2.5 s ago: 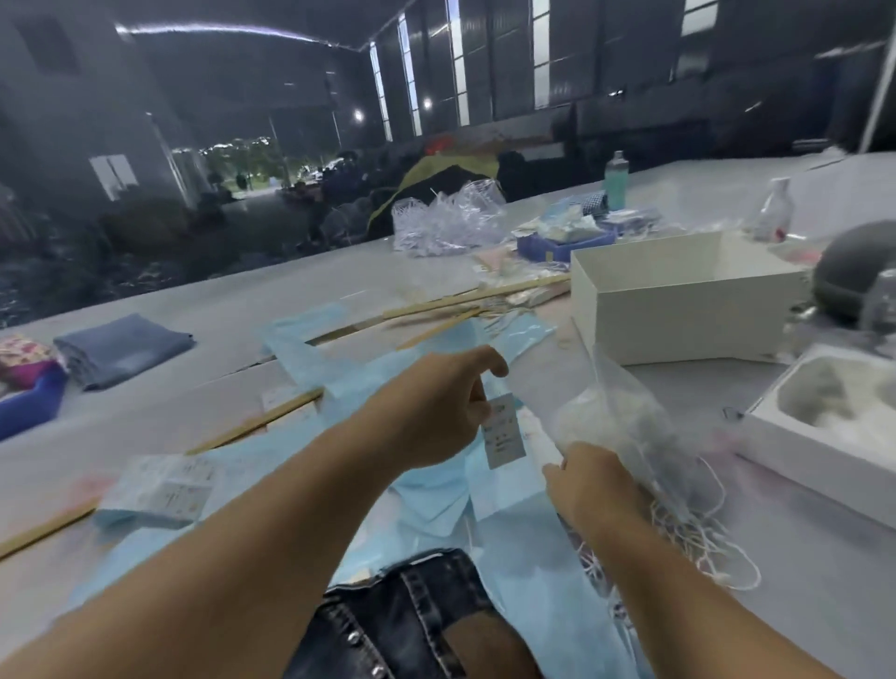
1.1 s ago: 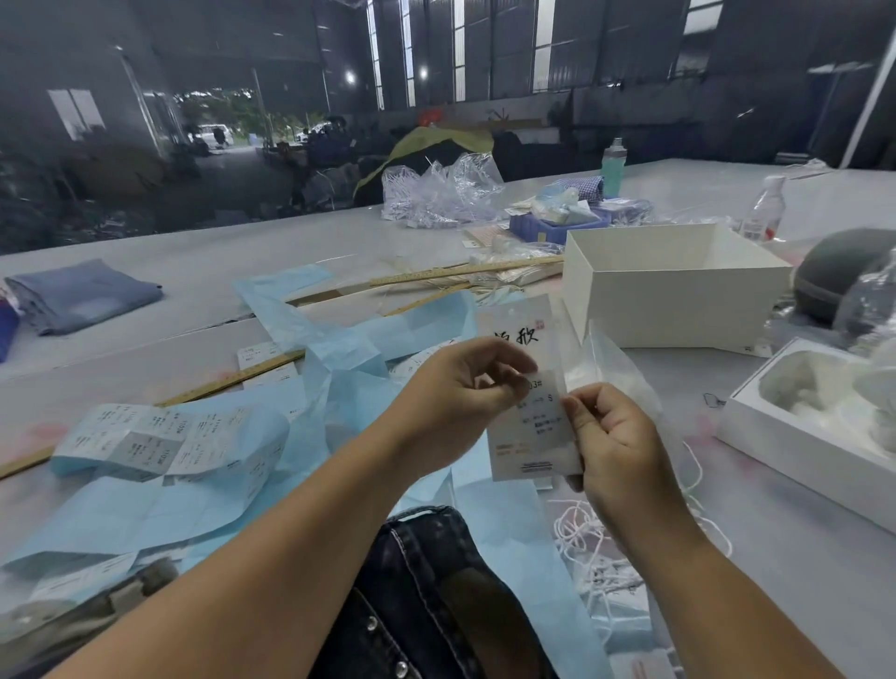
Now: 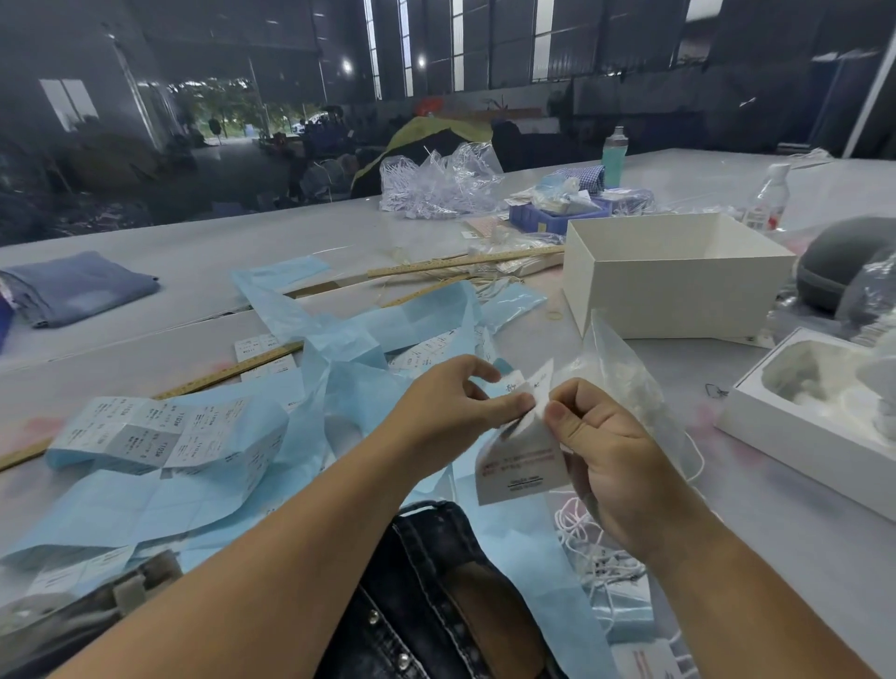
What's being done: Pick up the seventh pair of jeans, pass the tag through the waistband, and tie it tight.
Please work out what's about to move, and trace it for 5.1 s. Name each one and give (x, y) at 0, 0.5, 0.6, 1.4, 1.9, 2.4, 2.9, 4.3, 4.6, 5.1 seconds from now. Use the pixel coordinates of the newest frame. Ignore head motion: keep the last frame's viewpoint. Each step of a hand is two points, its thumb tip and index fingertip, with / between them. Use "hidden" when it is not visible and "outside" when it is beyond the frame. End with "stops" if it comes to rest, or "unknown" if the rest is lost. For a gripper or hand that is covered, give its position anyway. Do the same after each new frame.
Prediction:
white paper hang tag: (522, 448) (505, 400) (515, 407) (539, 434) (275, 644) hidden hidden hidden hidden hidden
small white size sticker: hidden (508, 408) (517, 413) (536, 438) outside hidden hidden hidden hidden hidden
left hand: (534, 389)/(502, 379) (492, 401)/(494, 390) (497, 398)/(501, 394) (521, 402)/(566, 411) (216, 489)/(287, 525) unknown
right hand: (556, 402)/(527, 417) (604, 501)/(609, 524) (602, 531)/(611, 536) (581, 395)/(579, 414) (328, 552)/(328, 630) outside unknown

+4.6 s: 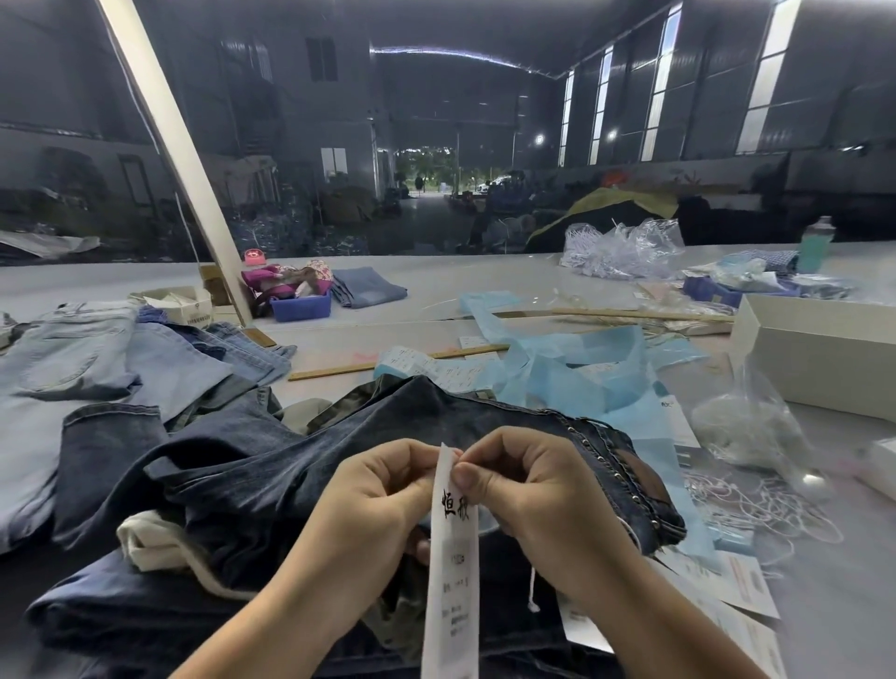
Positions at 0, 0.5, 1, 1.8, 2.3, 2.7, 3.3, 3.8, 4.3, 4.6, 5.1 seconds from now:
white paper hang tag: (452, 567) (476, 546) (638, 541) (731, 583) (710, 535) (699, 573) (652, 515) (685, 517) (713, 521) (700, 508) (699, 539)
small white size sticker: (455, 588) hidden hidden hidden hidden hidden hidden (688, 518) (693, 523) (696, 527) (701, 533)
white tag string: (532, 585) (566, 517) (648, 445) (701, 506) (663, 471) (632, 441) (580, 393) (647, 424) (722, 458) (693, 426) (682, 438)
dark jeans with butterfly pocket: (315, 476) (315, 476) (315, 476) (451, 451) (459, 432) (424, 441) (405, 439) (455, 435) (470, 434) stops
left hand: (457, 475)/(474, 472) (499, 420)/(515, 441) (639, 428)/(640, 430) (666, 540)/(649, 515) (663, 419)/(662, 421) (600, 418)/(624, 411) (555, 371)/(563, 374) (641, 388)/(654, 389) (692, 428)/(710, 432) (677, 421)/(691, 432) (665, 414)/(669, 418)
right hand: (446, 473)/(452, 486) (530, 406)/(522, 443) (652, 438)/(654, 444) (682, 478)/(693, 495) (678, 414)/(670, 418) (608, 416)/(617, 450) (633, 394)/(618, 409) (693, 433)/(682, 416) (703, 430)/(706, 395) (697, 435)/(691, 411) (697, 420)/(688, 418)

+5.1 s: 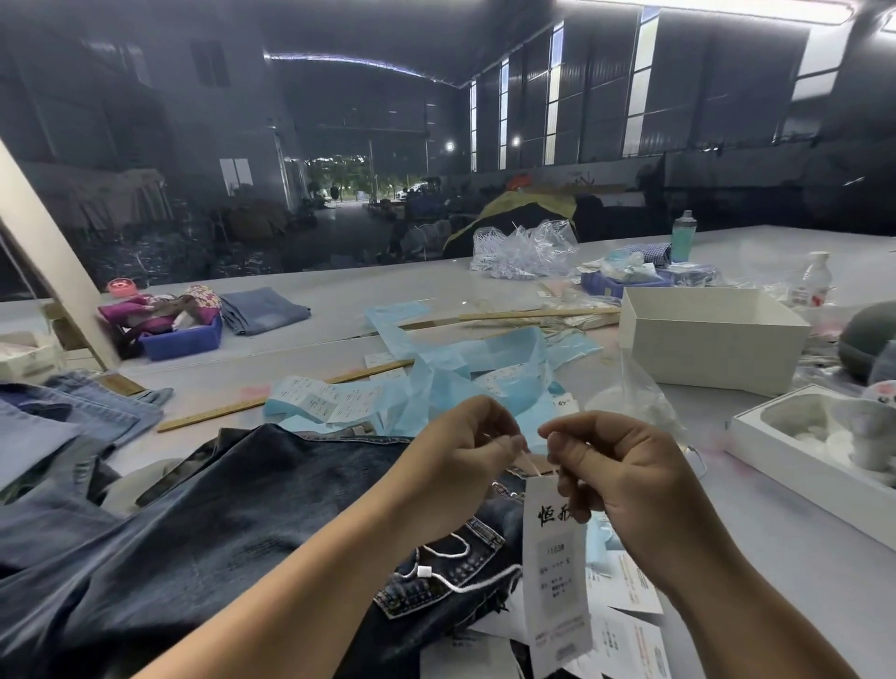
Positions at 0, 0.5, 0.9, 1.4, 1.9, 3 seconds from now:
white tag string: (536, 463) (531, 456) (525, 464) (522, 465) (520, 469) (517, 474)
left hand: (522, 437)/(524, 442) (529, 441)/(543, 441) (525, 446)/(532, 430) (522, 451)/(522, 430) (530, 457)/(520, 432) (529, 496)/(520, 465)
right hand: (549, 442)/(536, 443) (536, 451)/(538, 446) (532, 455)/(528, 439) (531, 459)/(525, 451) (535, 465)/(528, 449) (527, 488)/(536, 484)

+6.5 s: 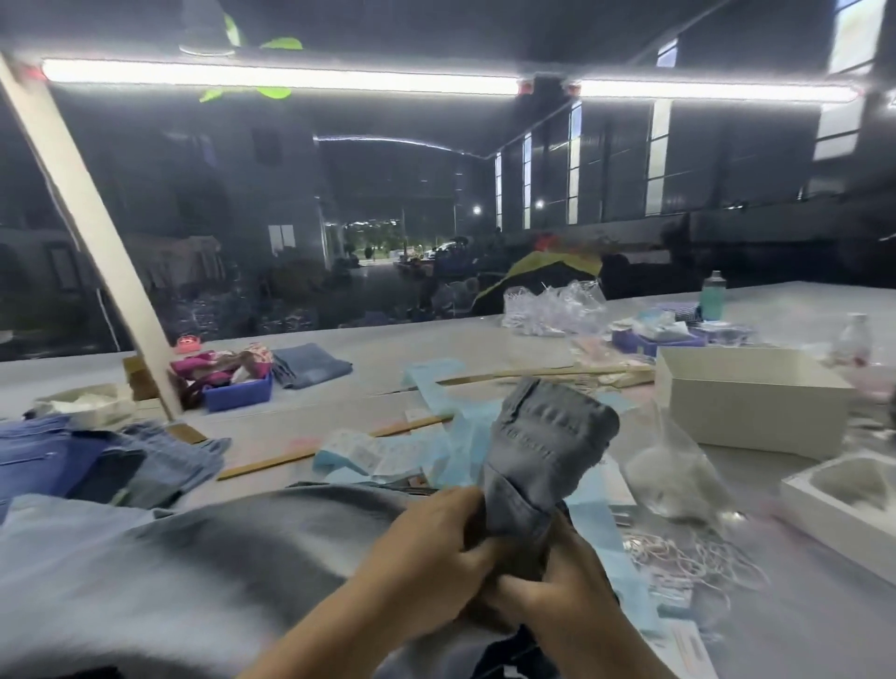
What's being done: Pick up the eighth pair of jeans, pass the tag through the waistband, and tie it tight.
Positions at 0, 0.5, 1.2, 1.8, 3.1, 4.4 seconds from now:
light blue-grey jeans: (294, 567) (248, 562) (249, 570) (264, 564) (328, 612) (225, 594)
left hand: (518, 541)/(494, 531) (461, 557)/(447, 562) (458, 530)/(473, 524) (484, 429)/(464, 452) (385, 410)/(340, 442) (405, 509)/(409, 468)
right hand: (477, 580)/(489, 518) (528, 459)/(513, 435) (507, 453)/(466, 474) (541, 522)/(479, 456) (461, 532)/(442, 500) (404, 488)/(427, 535)

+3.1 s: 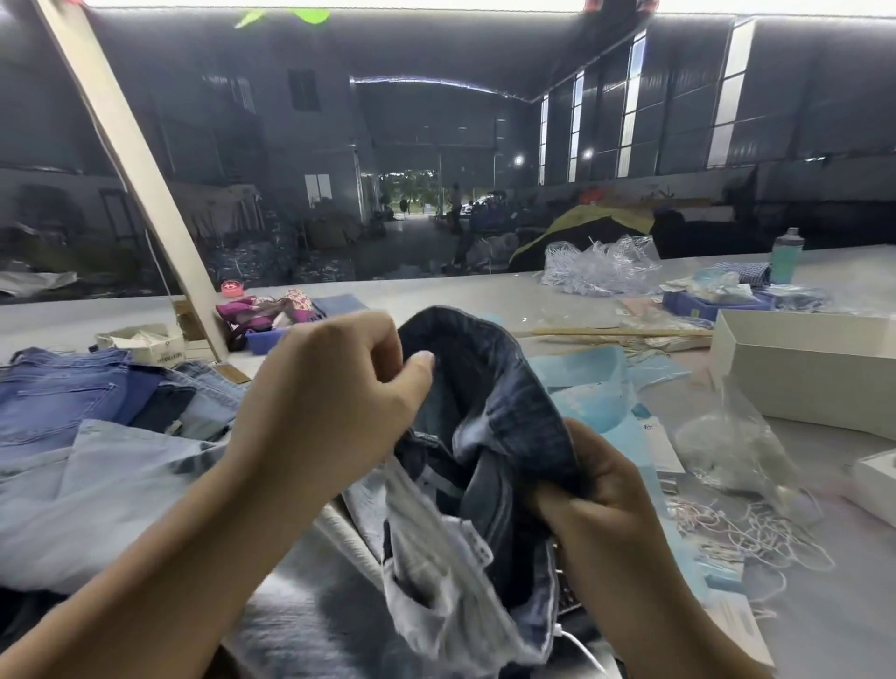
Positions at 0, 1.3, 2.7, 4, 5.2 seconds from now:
light blue-grey jeans: (378, 560) (270, 530) (286, 528) (483, 499) (460, 398)
left hand: (437, 352)/(388, 384) (451, 459)/(455, 418) (463, 491)/(467, 434) (485, 429)/(471, 432) (460, 446)/(446, 427)
right hand: (514, 488)/(495, 453) (451, 437)/(474, 487) (478, 488)/(476, 502) (494, 413)/(505, 423) (472, 432)/(476, 414)

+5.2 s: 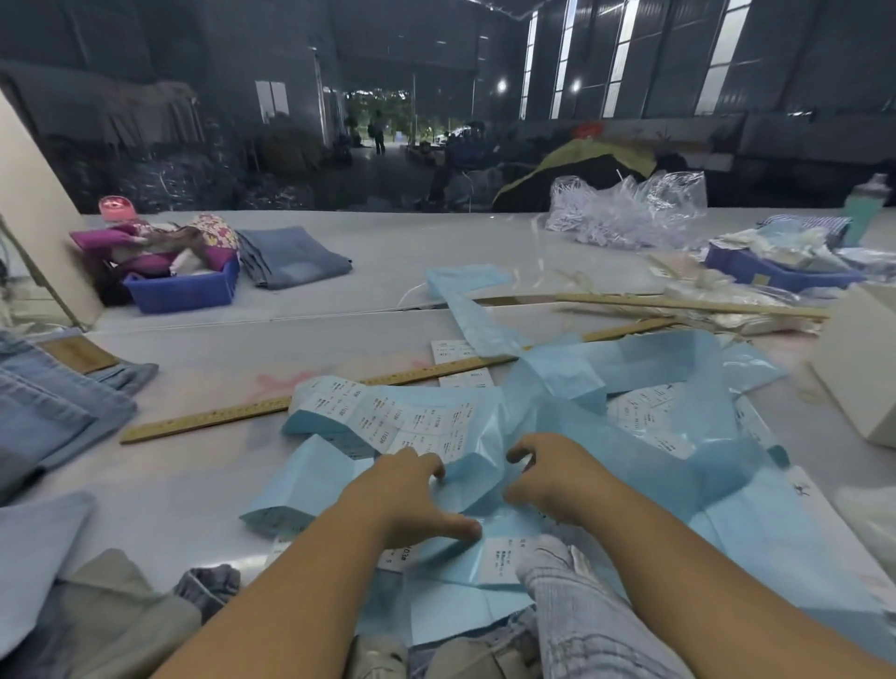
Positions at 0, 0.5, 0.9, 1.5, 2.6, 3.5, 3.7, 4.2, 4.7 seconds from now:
wide blue-backed label sheet: (389, 417) (399, 382) (410, 365) (421, 364) (273, 465) (214, 491) stops
narrow blue-backed label strip: (469, 563) (469, 563) (469, 563) (469, 563) (481, 551) (536, 474) (517, 458) (480, 420) (374, 384)
left hand: (484, 529)/(450, 471) (471, 431)/(467, 439) (436, 421)/(436, 394) (427, 396)/(433, 380) (369, 351)/(387, 430) (534, 417)/(504, 448) (485, 412)/(479, 424) (417, 358)/(413, 375) (395, 351)/(360, 360)
right hand: (503, 496)/(503, 452) (490, 494)/(502, 495) (461, 467)/(495, 373) (479, 445)/(466, 427) (511, 520)/(519, 510) (529, 378)/(541, 392) (528, 374)/(537, 387) (514, 388)/(531, 368) (486, 499)/(473, 475)

